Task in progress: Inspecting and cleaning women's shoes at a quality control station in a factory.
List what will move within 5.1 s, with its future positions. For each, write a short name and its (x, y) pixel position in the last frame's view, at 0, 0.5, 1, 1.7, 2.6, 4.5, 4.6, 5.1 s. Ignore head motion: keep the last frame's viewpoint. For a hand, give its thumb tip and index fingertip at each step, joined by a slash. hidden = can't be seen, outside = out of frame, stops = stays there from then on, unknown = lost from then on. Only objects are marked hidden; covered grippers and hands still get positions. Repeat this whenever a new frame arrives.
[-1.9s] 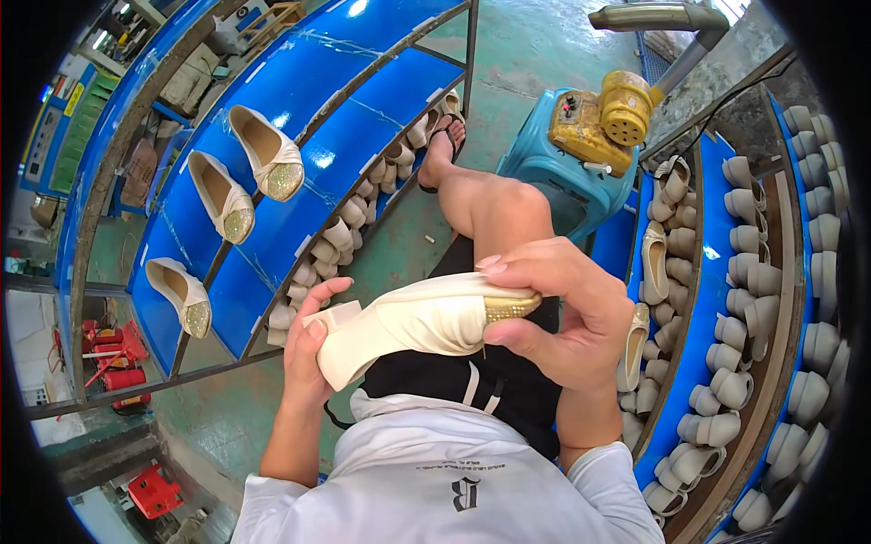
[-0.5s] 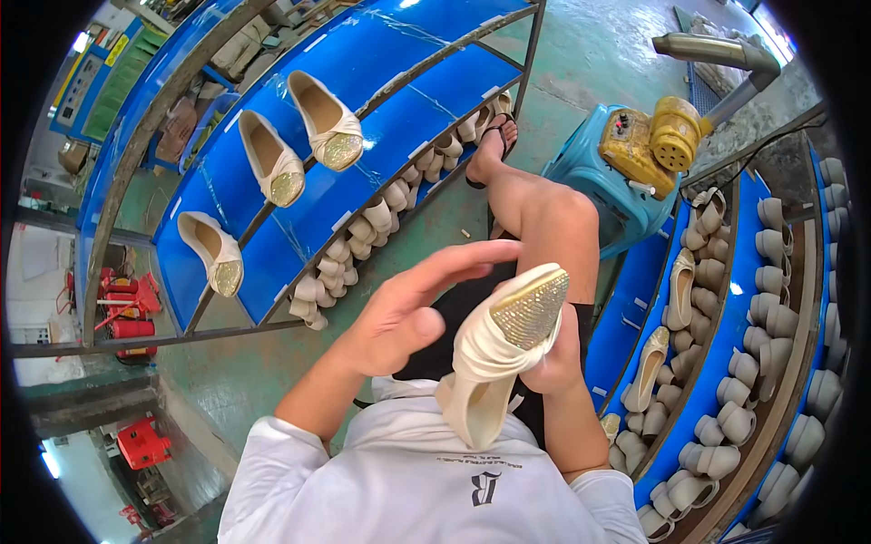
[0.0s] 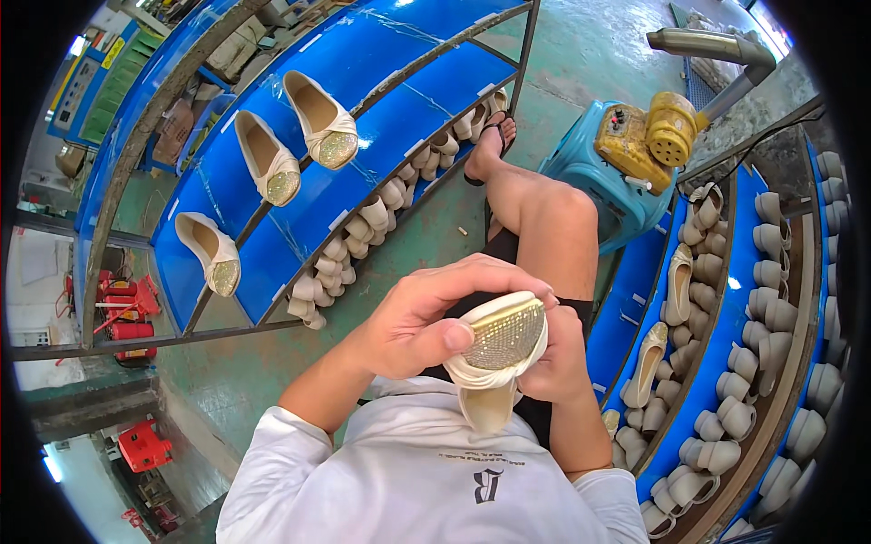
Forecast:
cream flat shoe with gold rhinestone toe: (494, 354) (480, 333) (496, 320) (497, 320) (468, 313) hidden hidden hidden
left hand: (470, 335)/(530, 285) (450, 347)/(511, 299) (473, 326)/(464, 279) (484, 344)/(472, 292) (355, 223)/(409, 190) (341, 232)/(361, 227) (310, 236)/(331, 231) (271, 238)/(298, 230)
right hand: (483, 358)/(490, 307) (500, 326)/(507, 286) (531, 327)/(522, 286) (533, 323)/(522, 281) (492, 430)/(502, 341) unknown

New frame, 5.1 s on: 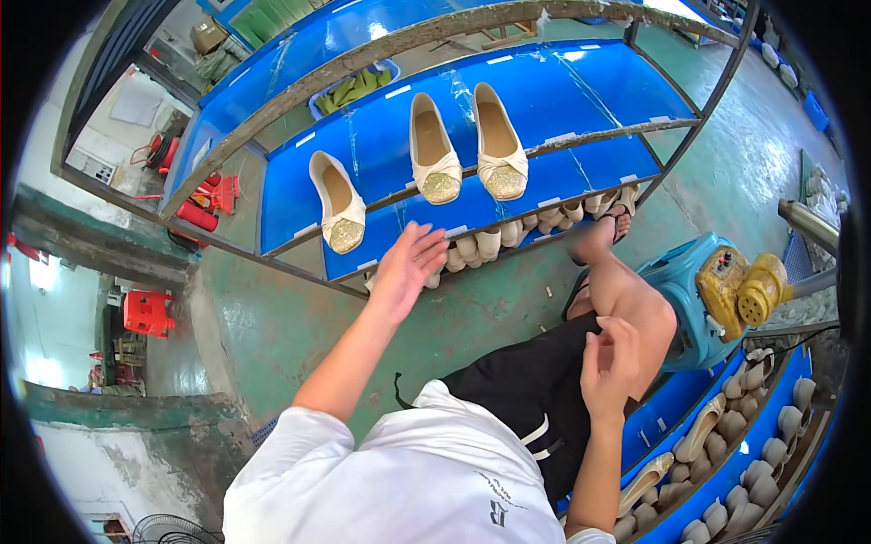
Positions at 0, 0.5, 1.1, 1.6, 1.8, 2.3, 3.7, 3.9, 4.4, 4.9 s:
cream flat shoe with gold rhinestone toe: (434, 150) (461, 161) (613, 383) (626, 404) (621, 402) (609, 389) (620, 403) (624, 404) (680, 254) (734, 189)
left hand: (406, 223)/(429, 227) (437, 238)/(434, 214) (585, 403)/(601, 343) (590, 408)/(605, 377) (580, 416)/(600, 370) (598, 427)/(623, 364) (572, 444)/(584, 368) (573, 438)/(594, 370) (699, 267)/(681, 235) (756, 216)/(730, 183)
right hand: (596, 336)/(602, 322) (587, 338)/(591, 329) (613, 393)/(630, 357) (617, 418)/(634, 380) (614, 416)/(631, 379) (589, 385)/(613, 362) (620, 424)/(654, 407) (621, 430)/(657, 400) (653, 352)/(688, 340) (648, 348)/(667, 340)

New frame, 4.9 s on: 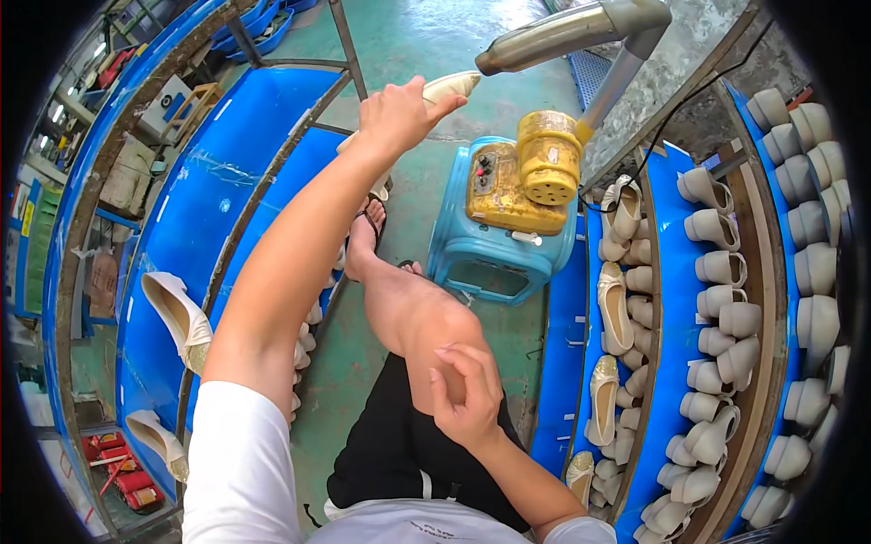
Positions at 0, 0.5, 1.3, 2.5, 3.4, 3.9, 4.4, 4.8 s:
cream flat shoe with gold rhinestone toe: (419, 103) (420, 195) (362, 526) (364, 532) (365, 537) (366, 535) (381, 507) (481, 189)
left hand: (467, 103)/(417, 99) (450, 204)/(421, 173) outside/(357, 484) outside/(337, 537) outside/(325, 529) outside/(331, 532) (364, 540)/(321, 485) (333, 473)/(325, 443)
right hand: (438, 371)/(446, 353) (454, 371)/(478, 332) outside/(400, 536) (373, 506)/(367, 500) (405, 520)/(365, 511) (398, 521)/(367, 513) (414, 494)/(386, 487) (482, 144)/(487, 115)

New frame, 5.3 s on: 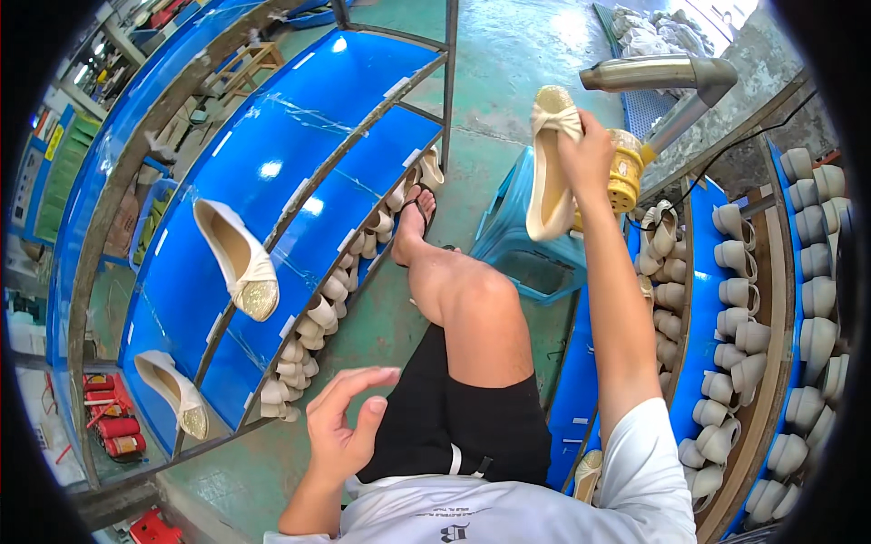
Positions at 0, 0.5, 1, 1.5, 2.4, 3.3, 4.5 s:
cream flat shoe with gold rhinestone toe: (551, 163) (428, 455) (444, 495) (447, 512) (434, 478) (428, 506) (451, 471)
left hand: (382, 398)/(384, 373) (430, 477)/(393, 441) (429, 514)/(410, 493) (374, 542)/(434, 431) outside/(376, 428) outside/(301, 486) (391, 377)/(427, 389)
right hand: (562, 128)/(567, 108) (476, 439)/(437, 427) (476, 474)/(450, 469) (441, 494)/(426, 447) (484, 451)/(491, 452) (451, 477)/(558, 491) outside/(485, 535)

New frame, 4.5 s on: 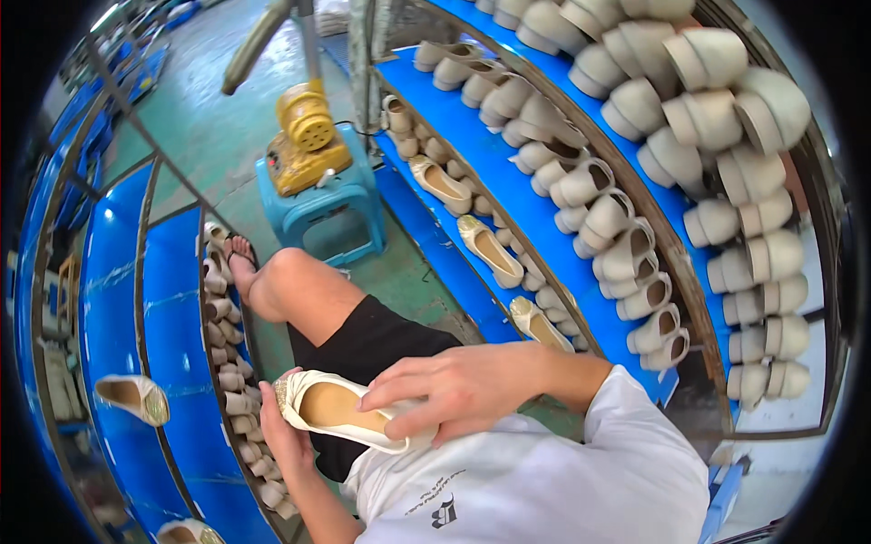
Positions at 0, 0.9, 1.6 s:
cream flat shoe with gold rhinestone toe: (343, 409) hidden (595, 263)
left hand: (258, 384)/(295, 373) (283, 378)/(302, 366) (285, 369)/(304, 358)
right hand: (443, 439)/(391, 433) (569, 194)/(607, 172) (713, 321)/(693, 284)

